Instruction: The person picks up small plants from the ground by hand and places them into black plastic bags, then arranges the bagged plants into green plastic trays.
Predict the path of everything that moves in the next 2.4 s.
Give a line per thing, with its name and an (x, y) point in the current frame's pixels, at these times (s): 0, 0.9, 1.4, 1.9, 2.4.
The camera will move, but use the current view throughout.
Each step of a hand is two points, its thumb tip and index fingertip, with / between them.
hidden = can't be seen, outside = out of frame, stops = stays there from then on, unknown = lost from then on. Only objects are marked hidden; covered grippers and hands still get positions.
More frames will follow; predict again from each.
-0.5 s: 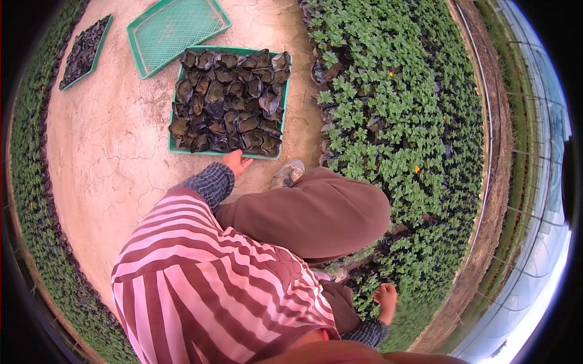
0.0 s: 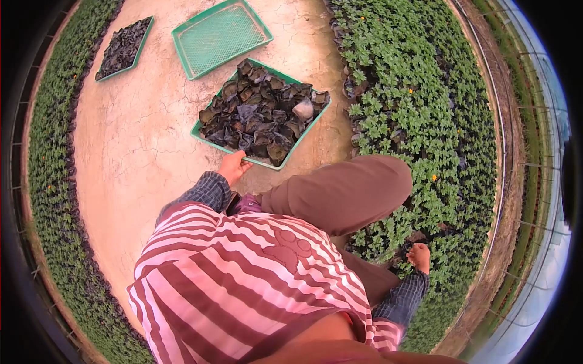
green plastic tray filled with black bags: (261, 113) (194, 173) (193, 167) stops
small dusty black plastic bag: (303, 109) (303, 109) (226, 184) (204, 184) (274, 156)
left hand: (244, 152)/(244, 153) (173, 194)/(164, 191) (232, 192)/(216, 176) (191, 170)/(203, 168) (284, 135)/(278, 142)
right hand: (415, 244)/(413, 245) (410, 269)/(409, 270) (412, 263)/(410, 264) (411, 250)/(409, 253) (408, 258)/(407, 258)

